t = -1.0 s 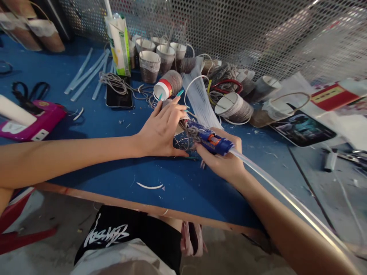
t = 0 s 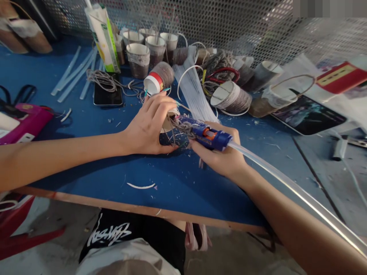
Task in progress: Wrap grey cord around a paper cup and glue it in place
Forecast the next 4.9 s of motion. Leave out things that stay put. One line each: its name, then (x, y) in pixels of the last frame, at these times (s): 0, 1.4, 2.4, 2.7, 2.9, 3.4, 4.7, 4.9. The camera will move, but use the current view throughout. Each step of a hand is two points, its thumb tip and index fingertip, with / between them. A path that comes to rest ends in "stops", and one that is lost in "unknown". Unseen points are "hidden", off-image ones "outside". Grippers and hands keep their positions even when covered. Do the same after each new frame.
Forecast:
blue hot glue gun: (211, 137) (205, 134) (195, 128) (186, 120) (190, 123) (191, 122) (194, 125) (195, 124)
cord-wrapped cup with white trim and handle: (170, 117) (167, 109) (164, 105) (159, 102) (162, 102) (162, 100) stops
left hand: (180, 149)/(181, 107) (163, 141)/(152, 125) (161, 135)/(154, 115) (155, 134)/(149, 111) (155, 134)/(150, 111) (156, 132)/(151, 111) (158, 129)/(153, 110) (158, 130)/(153, 111)
right hand: (191, 139)/(197, 143) (185, 142)/(195, 149) (178, 136)/(185, 137) (171, 129)/(178, 128) (172, 132)/(180, 133) (170, 129)/(176, 136) (168, 128)/(180, 138) (169, 130)/(178, 139)

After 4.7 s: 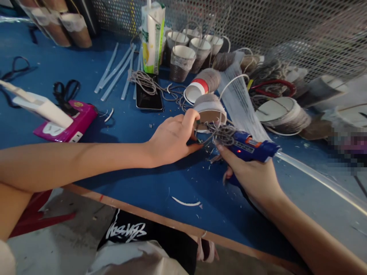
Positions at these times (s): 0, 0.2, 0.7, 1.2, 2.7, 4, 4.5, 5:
blue hot glue gun: (251, 148) (250, 146) (252, 147) (253, 148) (257, 149) (259, 146) (253, 146) (252, 147)
right hand: (212, 144)/(227, 158) (212, 145)/(224, 158) (209, 145)/(227, 155) (210, 145)/(224, 156) (215, 150)/(227, 156) (216, 147)/(230, 161) (221, 153)/(229, 160) (216, 149)/(227, 160)

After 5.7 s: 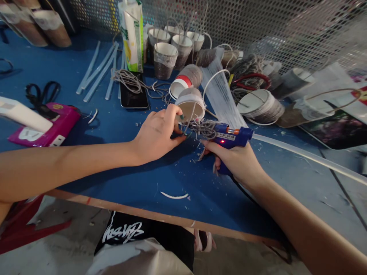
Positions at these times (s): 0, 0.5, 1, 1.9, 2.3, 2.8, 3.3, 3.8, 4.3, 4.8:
blue hot glue gun: (231, 135) (233, 136) (232, 136) (227, 133) (226, 133) (225, 136) (229, 139) (245, 145) (303, 158) outside
cord-wrapped cup with white trim and handle: (190, 105) (190, 106) (190, 106) (190, 104) (192, 104) (189, 104) (189, 105) (189, 106) (188, 107) (183, 102)
left hand: (179, 135)/(181, 118) (180, 136)/(181, 118) (179, 135)/(181, 118) (180, 135)/(182, 117) (180, 134)/(184, 114) (181, 133)/(184, 113) (180, 132)/(183, 112) (178, 133)/(181, 114) (184, 144)/(180, 113) (149, 114)/(182, 85)
right hand: (201, 142)/(208, 153) (204, 144)/(214, 152) (206, 145)/(216, 151) (204, 144)/(213, 147) (197, 136)/(207, 143) (195, 136)/(204, 144) (199, 136)/(206, 145) (214, 145)/(220, 149) (287, 166)/(302, 166) (303, 155)/(306, 138)

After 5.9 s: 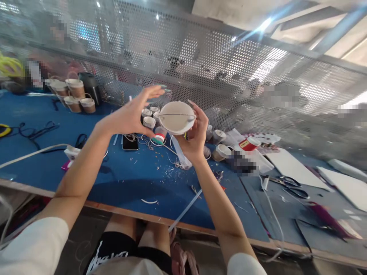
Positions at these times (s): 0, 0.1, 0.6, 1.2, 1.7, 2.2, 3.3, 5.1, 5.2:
cord-wrapped cup with white trim and handle: (177, 119) (176, 116) (168, 119) (177, 115) (177, 119) (177, 132) (149, 101) (159, 118) (159, 118)
cord-wrapped cup with red band: (159, 135) (159, 135) (159, 135) (159, 135) (159, 135) (159, 135) (159, 135) (204, 126) (202, 123)
left hand: (159, 138)/(164, 86) (167, 141)/(175, 95) (169, 133)/(172, 104) (174, 133)/(173, 101) (174, 133)/(174, 105) (174, 144)/(181, 121) (149, 113)/(145, 97) (164, 134)/(168, 121) (165, 134)/(166, 122)
right hand: (170, 129)/(193, 105) (171, 126)/(193, 102) (171, 128)/(186, 104) (170, 131)/(183, 102) (178, 129)/(177, 109) (180, 131)/(180, 122) (160, 144)/(167, 121) (201, 131)/(210, 116) (199, 132)/(207, 113)

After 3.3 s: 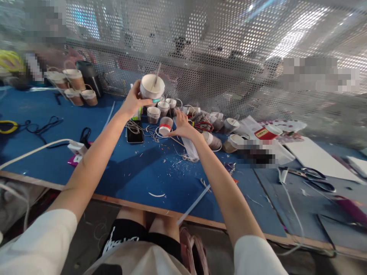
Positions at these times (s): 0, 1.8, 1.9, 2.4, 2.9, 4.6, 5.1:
cord-wrapped cup with white trim and handle: (152, 89) (164, 108) (164, 108) (164, 108) (164, 107) hidden hidden
cord-wrapped cup with red band: (166, 126) (228, 118) (228, 115) (224, 113) (207, 108) (159, 134) (159, 136)
bundle of grey cord: (202, 119) (202, 119) (202, 119) (202, 119) (202, 119) (202, 119) (204, 110)
left hand: (153, 103)/(147, 85) (170, 125)/(173, 111) (171, 125)/(172, 112) (164, 125)/(169, 112) (171, 123)/(169, 106) (158, 138)/(167, 116) unknown
right hand: (166, 136)/(173, 111) (212, 121)/(223, 101) (210, 121)/(221, 98) (208, 119)/(221, 97) (196, 121)/(203, 90) (203, 127)/(215, 119) unknown

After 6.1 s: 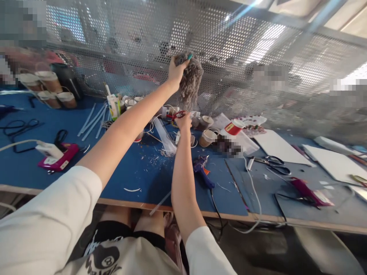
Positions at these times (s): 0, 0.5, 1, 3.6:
bundle of grey cord: (190, 78) (185, 69) (166, 96) (162, 112)
brown cup with lace trim and handle: (207, 138) (207, 138) (207, 138) (215, 144)
left hand: (186, 63)/(183, 53) (173, 46)/(174, 38) (151, 86)/(153, 86) (146, 116)/(151, 103)
right hand: (174, 119)/(183, 113) (181, 116)/(185, 113) (156, 104)/(167, 85) (217, 130)/(220, 130)

